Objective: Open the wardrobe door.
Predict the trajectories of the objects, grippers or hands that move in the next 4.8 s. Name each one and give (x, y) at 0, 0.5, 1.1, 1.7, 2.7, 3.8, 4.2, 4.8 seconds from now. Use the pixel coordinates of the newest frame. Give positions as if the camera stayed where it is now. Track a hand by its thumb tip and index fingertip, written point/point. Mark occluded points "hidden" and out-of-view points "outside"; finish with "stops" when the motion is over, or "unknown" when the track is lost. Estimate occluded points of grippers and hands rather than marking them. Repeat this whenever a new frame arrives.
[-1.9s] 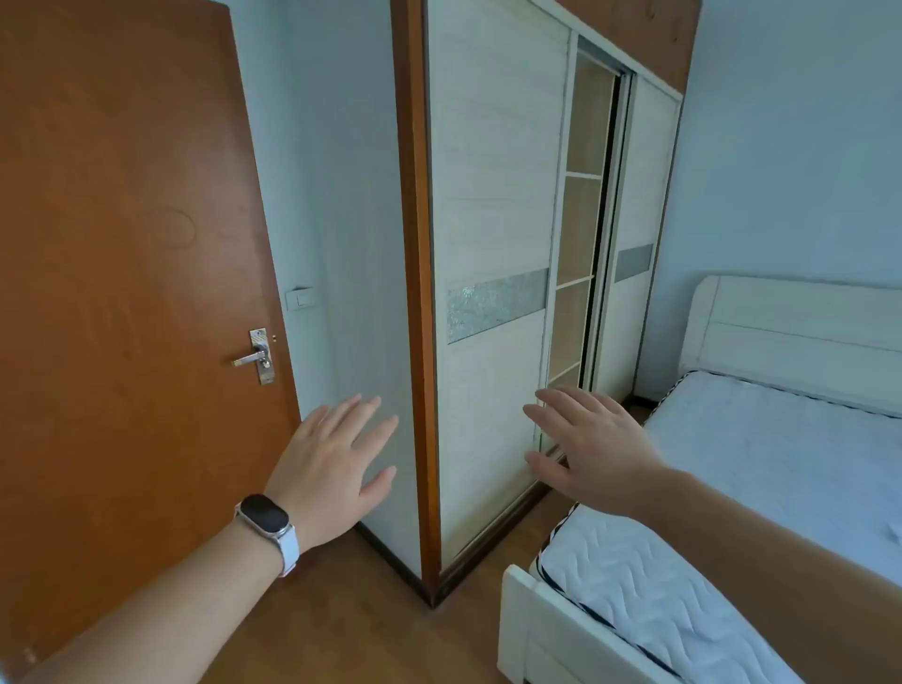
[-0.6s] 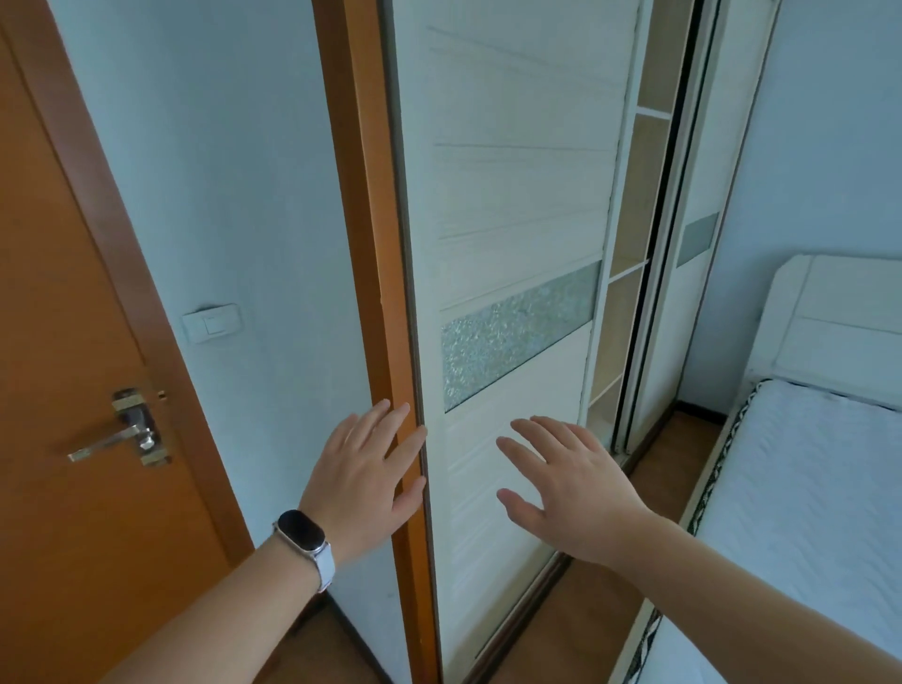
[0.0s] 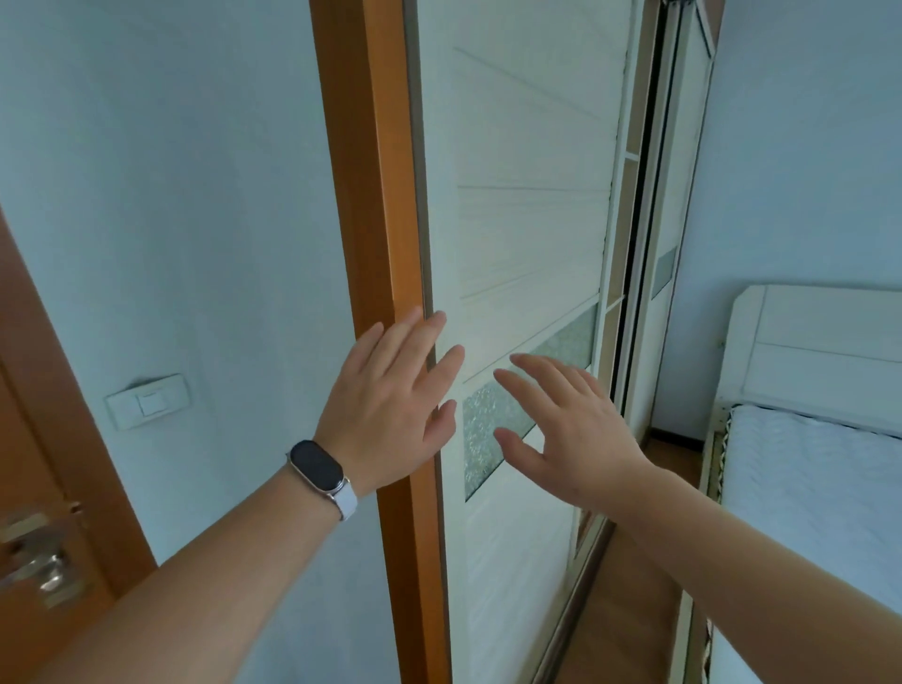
white sliding wardrobe door: (524, 338) (525, 326) (503, 343) (521, 346) (553, 322) (597, 292) (603, 288) (613, 272)
left hand: (447, 399)/(445, 349) (434, 349)/(432, 302) (422, 351)/(409, 314) (428, 347)/(414, 322) (507, 399)/(499, 359) (565, 353)/(566, 322) (573, 345)/(574, 315) (578, 340)/(579, 311)
right hand: (498, 427)/(502, 373) (431, 359)/(439, 309) (422, 367)/(438, 314) (433, 357)/(444, 310) (505, 317)/(504, 282) (566, 286)/(564, 262) (574, 281)/(573, 257) (586, 279)/(590, 256)

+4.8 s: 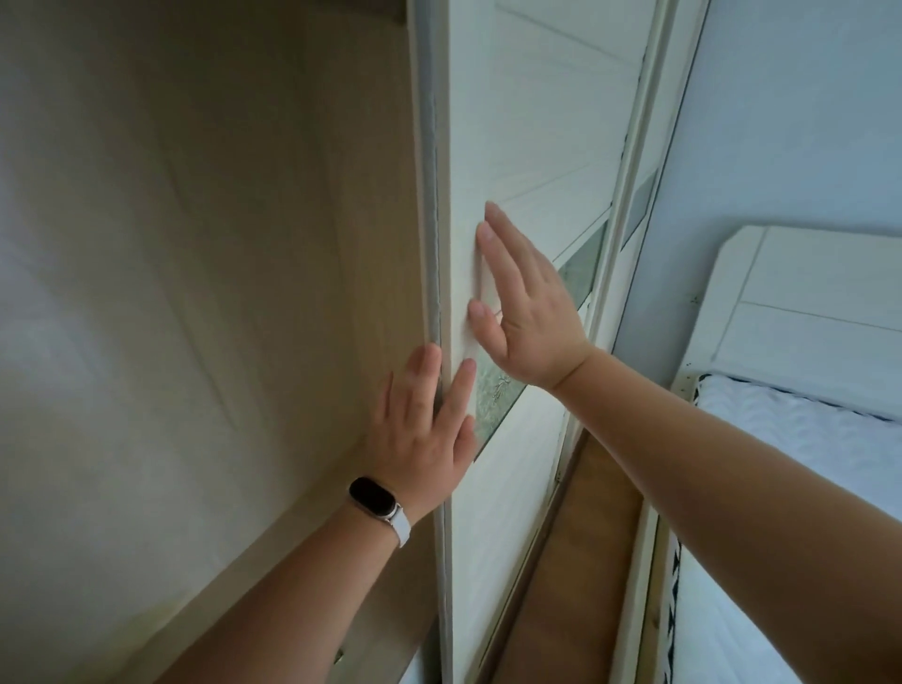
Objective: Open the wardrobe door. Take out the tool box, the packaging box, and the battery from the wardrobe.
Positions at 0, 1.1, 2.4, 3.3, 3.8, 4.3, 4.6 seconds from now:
white sliding wardrobe door: (550, 247) (482, 393) hidden hidden hidden hidden hidden
green battery pack: hidden (251, 663) (308, 636) (310, 637) (276, 671) outside outside
left hand: (463, 410)/(459, 354) outside/(176, 646) outside outside outside outside outside
right hand: (471, 285)/(485, 220) (267, 595)/(270, 547) (315, 672)/(335, 639) (315, 670)/(326, 656) outside outside outside

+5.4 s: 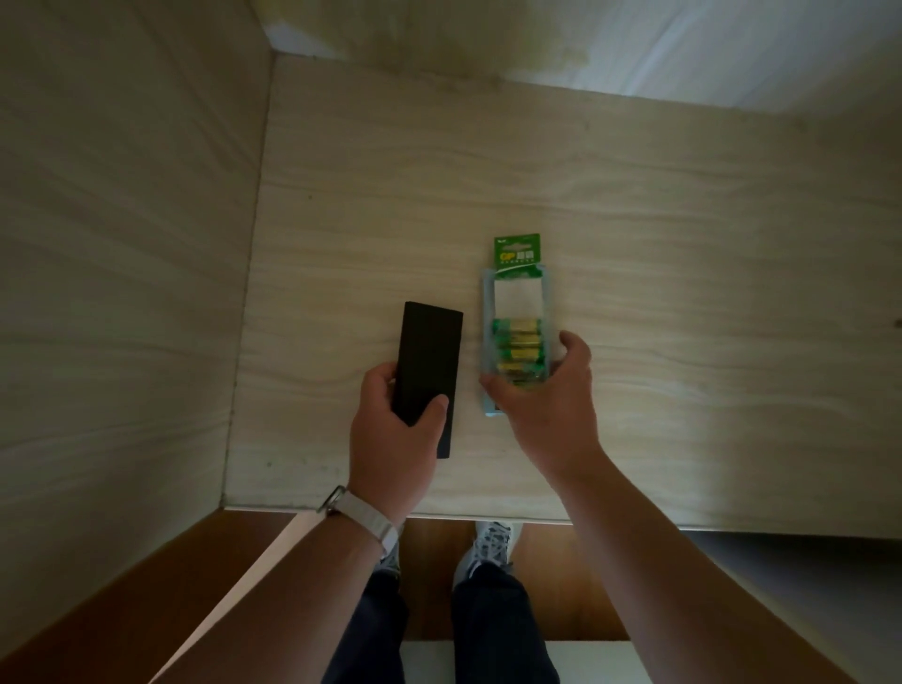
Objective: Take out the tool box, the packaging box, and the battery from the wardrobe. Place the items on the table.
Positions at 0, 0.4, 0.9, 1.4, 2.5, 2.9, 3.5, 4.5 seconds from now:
black tool box sleeve case: (427, 375) (408, 389) (379, 487) hidden hidden hidden hidden hidden
light blue packaging box: (513, 340) (516, 350) (532, 410) outside hidden hidden hidden hidden
green battery pack: (519, 316) (507, 327) (531, 396) hidden hidden hidden hidden hidden
left hand: (443, 395)/(414, 372) (425, 405)/(395, 383) (405, 508)/(337, 479) unknown
right hand: (482, 376)/(551, 335) (487, 389)/(528, 359) (501, 497)/(561, 426) unknown

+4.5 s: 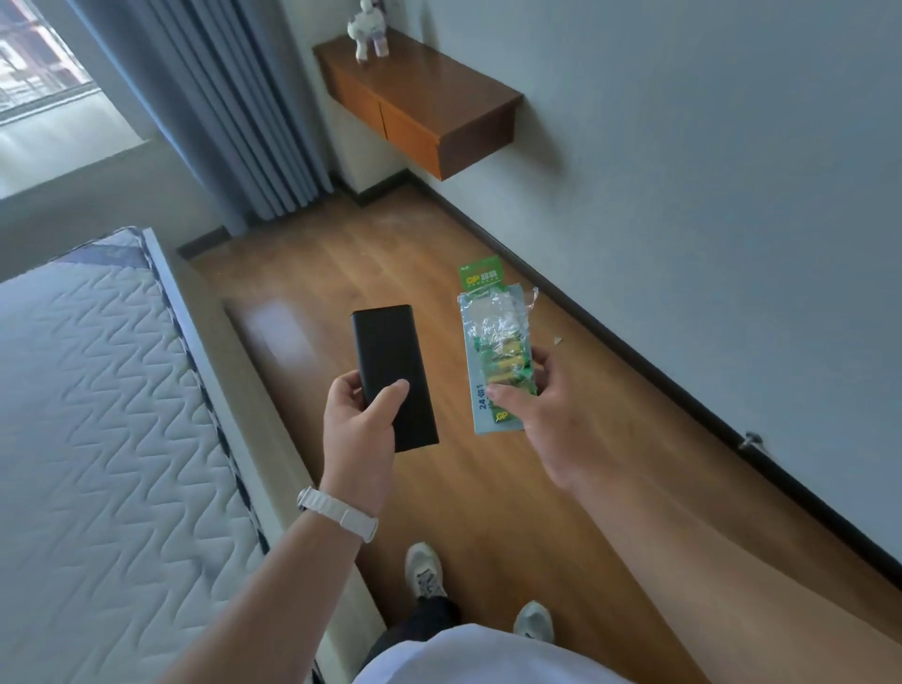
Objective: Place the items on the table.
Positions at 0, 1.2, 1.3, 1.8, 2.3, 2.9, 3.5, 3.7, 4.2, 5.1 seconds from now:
black tool box sleeve case: (395, 377) (246, 141) (251, 125) (280, 46) (277, 39) (296, 23) (363, 23) (374, 27) (393, 49) (389, 48)
light blue packaging box: (498, 360) (291, 110) (299, 96) (330, 31) (310, 18) (323, 2) outside (396, 14) (411, 43) (412, 56)
green battery pack: (499, 343) (264, 72) (275, 59) outside outside outside outside outside outside outside
left hand: (405, 382)/(381, 372) (244, 136)/(242, 144) (251, 121)/(248, 130) (282, 42)/(276, 50) (275, 34)/(275, 44) (293, 18)/(295, 27) (362, 18)/(360, 22) (373, 23)/(371, 26) (392, 45)/(391, 45) (389, 45)/(390, 45)
right hand: (486, 390)/(506, 354) (301, 138)/(321, 129) (306, 125)/(324, 116) (335, 60)/(346, 49) (319, 46)/(331, 37) (333, 31)/(349, 27) (385, 25)/(400, 21) (396, 39)/(410, 40) (411, 67)/(425, 69) (413, 76)/(426, 88)

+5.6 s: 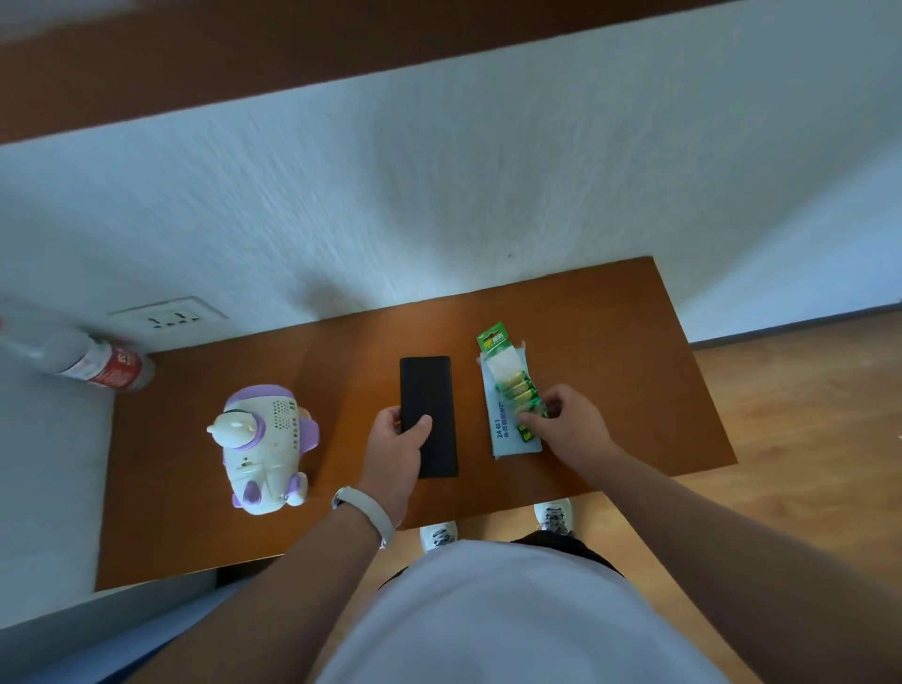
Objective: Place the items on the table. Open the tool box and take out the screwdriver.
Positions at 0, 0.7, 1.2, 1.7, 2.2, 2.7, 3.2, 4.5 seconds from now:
black tool box sleeve case: (428, 415) (467, 400) (483, 374) (504, 339) (453, 353) (456, 398) (467, 399) (457, 367)
black screwdriver bit tray: hidden hidden hidden hidden hidden (425, 303) (411, 317) (383, 316)
green battery pack: (512, 379) (579, 370) (570, 358) stops
left hand: (420, 412)/(416, 408) (462, 395)/(456, 393) (478, 371)/(472, 367) (497, 332)/(492, 331) (428, 316)/(436, 340) (438, 374)/(428, 353) (400, 320)/(399, 313) (381, 325)/(389, 321)
right hand: (517, 414)/(538, 410) (583, 401)/(602, 405) (601, 395)/(613, 393) (515, 310)/(503, 342) (450, 312)/(445, 342) (439, 369)/(423, 344) (446, 372)/(436, 377) (485, 388)/(491, 390)

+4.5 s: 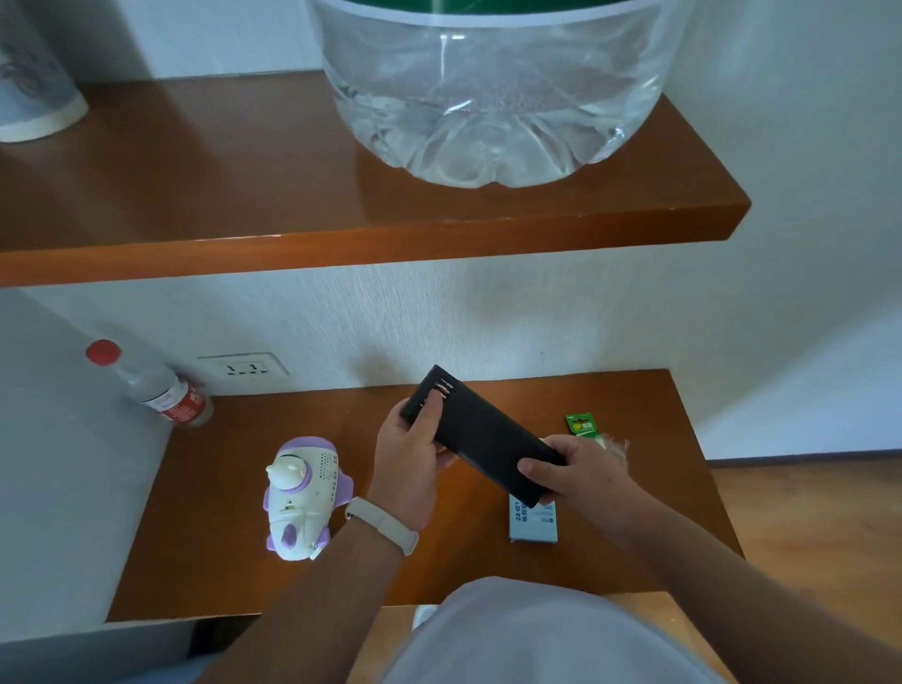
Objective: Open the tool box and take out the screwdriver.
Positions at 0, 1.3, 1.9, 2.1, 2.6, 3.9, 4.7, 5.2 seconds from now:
black tool box sleeve case: (493, 443) (473, 443) (465, 439) (526, 463) (505, 449) (451, 466) (440, 493) (429, 520)
black screwdriver bit tray: (437, 391) (409, 393) (395, 392) (349, 389) (369, 446) (373, 468) (411, 469) (398, 485)
left hand: (437, 398)/(439, 395) (421, 404)/(418, 392) (386, 391)/(389, 382) (322, 371)/(324, 363) (350, 417)/(354, 412) (363, 435)/(367, 428) (393, 446)/(410, 430) (382, 455)/(397, 440)
right hand: (516, 466)/(520, 469) (490, 462)/(494, 462) (486, 455)/(490, 460) (540, 475)/(546, 479) (519, 471)/(518, 478) (446, 488)/(458, 467) (416, 464)/(410, 448) (399, 470)/(394, 460)

